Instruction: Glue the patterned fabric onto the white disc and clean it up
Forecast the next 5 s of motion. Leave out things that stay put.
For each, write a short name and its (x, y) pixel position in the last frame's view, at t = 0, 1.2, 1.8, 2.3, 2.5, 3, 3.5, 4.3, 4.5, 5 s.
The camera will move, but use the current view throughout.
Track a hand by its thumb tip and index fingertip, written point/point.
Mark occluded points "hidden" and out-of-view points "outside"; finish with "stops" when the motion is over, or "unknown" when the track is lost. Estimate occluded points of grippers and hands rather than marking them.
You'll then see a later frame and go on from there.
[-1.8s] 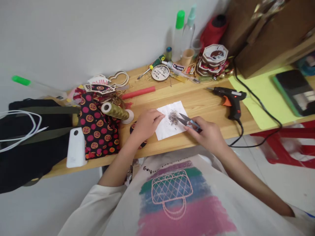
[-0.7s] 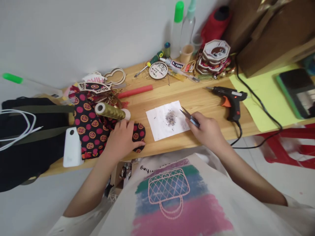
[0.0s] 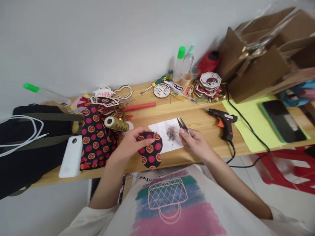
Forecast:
black thread snips: (184, 127) (175, 142) (177, 143) (180, 141) (178, 142) (177, 139) (177, 140) (167, 125) (165, 125) (166, 128)
gourd-shaped piece covered in patterned fabric: (151, 149) (157, 138) (160, 142) (162, 142) (163, 142) (163, 140) (160, 140) (122, 149) (117, 150) (122, 148)
left hand: (154, 140)/(152, 136) (161, 131)/(158, 129) (161, 134)/(159, 131) (162, 134)/(158, 131) (163, 134)/(159, 132) (163, 134)/(159, 131) (162, 134)/(158, 130) (151, 126)/(155, 125) (152, 126)/(155, 126) (153, 124)/(154, 126)
right hand: (179, 130)/(183, 140) (175, 134)/(177, 152) (177, 137)/(179, 152) (179, 136)/(183, 151) (179, 138)/(183, 153) (177, 136)/(183, 151) (176, 135)/(181, 149) (162, 131)/(174, 127) (162, 132)/(174, 128) (163, 133)/(176, 130)

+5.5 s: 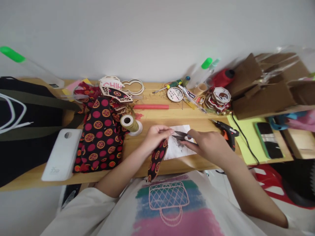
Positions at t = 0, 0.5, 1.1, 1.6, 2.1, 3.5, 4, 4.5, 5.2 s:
black thread snips: (183, 136) (209, 128) (198, 124) (202, 126) (196, 138) (197, 130) (192, 123) (179, 120) (191, 109)
gourd-shaped piece covered in patterned fabric: (157, 158) (163, 160) (172, 155) (180, 143) (178, 139) (180, 143) (160, 128) (157, 134) (175, 122)
left hand: (176, 131)/(173, 133) (181, 133)/(179, 137) (183, 123)/(178, 131) (188, 133)/(185, 131) (183, 130)/(175, 128) (182, 133)/(174, 130) (164, 117)/(161, 115) (162, 123)/(159, 119) (176, 112)/(172, 111)
right hand: (183, 143)/(191, 139) (204, 132)/(208, 136) (196, 129)/(195, 135) (191, 135)/(197, 132) (198, 134)/(188, 143) (197, 133)/(196, 139) (194, 129)/(192, 126) (181, 125)/(180, 120) (189, 111)/(187, 114)

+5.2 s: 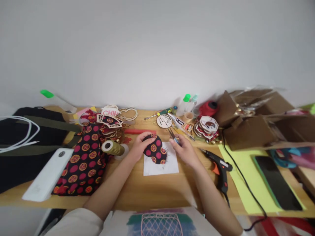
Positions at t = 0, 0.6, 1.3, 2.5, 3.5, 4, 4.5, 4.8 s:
black thread snips: (174, 137) (167, 147) (166, 149) (169, 161) (172, 161) (168, 155) stops
gourd-shaped piece covered in patterned fabric: (156, 149) (155, 149) (155, 153) (157, 167) (156, 166) (154, 161) stops
left hand: (156, 139)/(154, 137) (154, 139)/(153, 139) (156, 142)/(155, 142) (159, 155)/(158, 155) (160, 153)/(158, 153) stops
right hand: (170, 139)/(171, 141) (167, 143)/(168, 154) (165, 147)/(168, 157) (168, 162)/(175, 172) (171, 161)/(174, 170) (167, 154)/(171, 162) stops

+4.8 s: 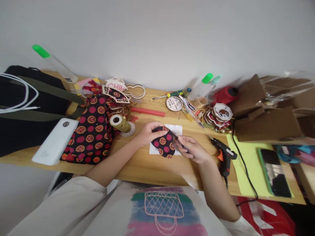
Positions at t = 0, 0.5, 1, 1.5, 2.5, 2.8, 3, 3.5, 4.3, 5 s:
right hand: (178, 137)/(178, 146) (178, 137)/(180, 147) (178, 139)/(182, 148) (180, 138)/(180, 148) (180, 139)/(182, 148) (180, 139)/(183, 149) stops

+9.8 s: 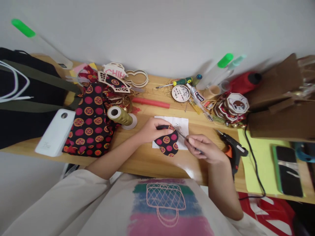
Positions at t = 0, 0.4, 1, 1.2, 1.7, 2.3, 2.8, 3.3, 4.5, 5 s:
left hand: (174, 132)/(172, 132) (176, 135)/(174, 133) (175, 136)/(175, 134) (175, 136)/(176, 134) (175, 136)/(178, 132) (174, 137)/(178, 134) (175, 137)/(178, 132) stops

